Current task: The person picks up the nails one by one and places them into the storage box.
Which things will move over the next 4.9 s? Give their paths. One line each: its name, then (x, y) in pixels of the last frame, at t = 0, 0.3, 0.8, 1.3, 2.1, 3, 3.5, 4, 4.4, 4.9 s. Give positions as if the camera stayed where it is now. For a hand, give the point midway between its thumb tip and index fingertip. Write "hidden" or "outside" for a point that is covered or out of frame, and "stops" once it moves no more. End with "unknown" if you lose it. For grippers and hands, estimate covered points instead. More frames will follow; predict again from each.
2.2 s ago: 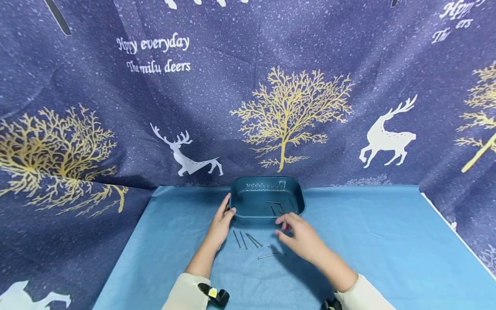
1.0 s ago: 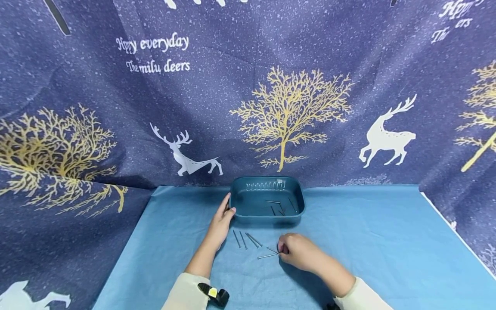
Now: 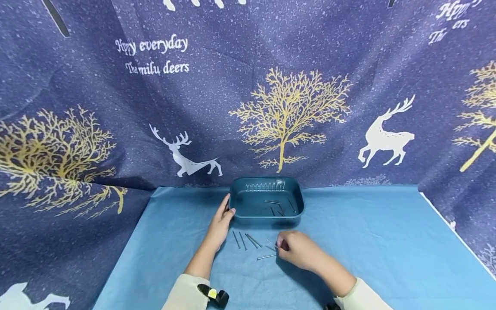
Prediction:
metal nail: (272, 249) (274, 234) (278, 218) (284, 207) hidden hidden hidden hidden hidden hidden
right hand: (280, 251) (279, 242) (283, 224) (288, 208) (290, 198) (295, 194) (299, 194) (301, 194) (300, 197) (299, 200)

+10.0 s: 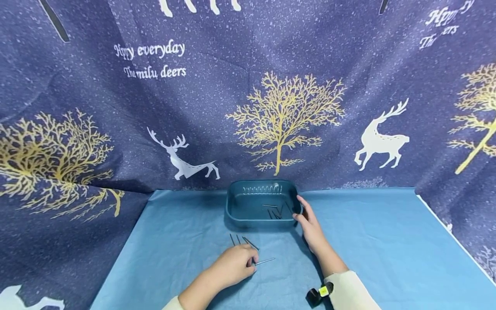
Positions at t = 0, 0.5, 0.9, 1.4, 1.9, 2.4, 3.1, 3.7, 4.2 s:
metal nail: (265, 261) (265, 262) (265, 262) (265, 262) (264, 259) (261, 239) (249, 211) (247, 208) (245, 207)
left hand: (256, 269) (256, 270) (254, 269) (252, 268) (252, 265) (251, 247) (240, 221) (237, 213) (239, 208)

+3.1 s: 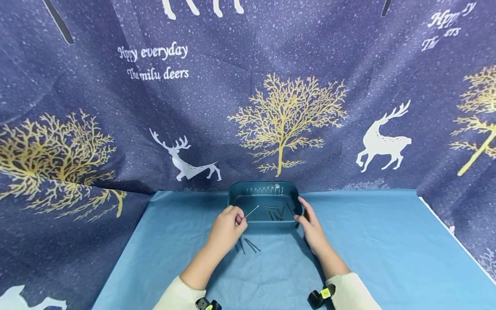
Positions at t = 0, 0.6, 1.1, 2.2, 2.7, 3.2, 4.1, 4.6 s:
left hand: (242, 222) (238, 214) (240, 209) (244, 213) (246, 235) (245, 250) (242, 257) (241, 257)

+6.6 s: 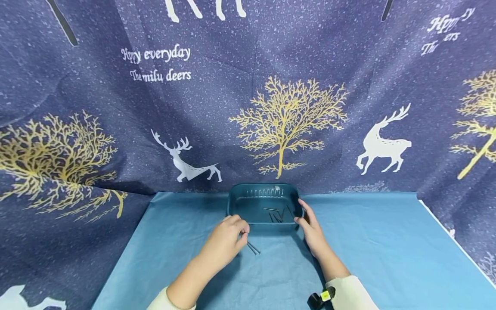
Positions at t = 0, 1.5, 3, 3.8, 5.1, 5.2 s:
metal nail: (243, 234) (249, 217) hidden hidden hidden hidden
left hand: (246, 235) (243, 203) (241, 254) (235, 259) (236, 254) (236, 251)

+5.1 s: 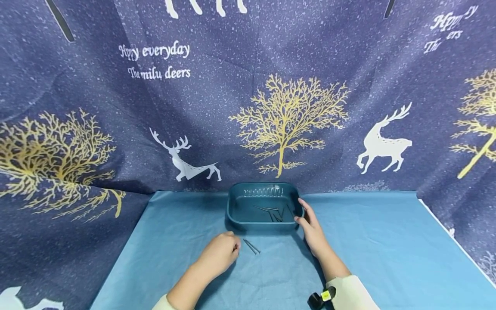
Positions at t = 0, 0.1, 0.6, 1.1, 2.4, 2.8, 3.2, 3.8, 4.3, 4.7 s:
metal nail: (235, 248) (235, 246) (232, 237) (236, 219) (263, 208) stops
left hand: (236, 254) (236, 251) (234, 241) (237, 222) (244, 199) (245, 206) (248, 217) (251, 236) (252, 252) (254, 256)

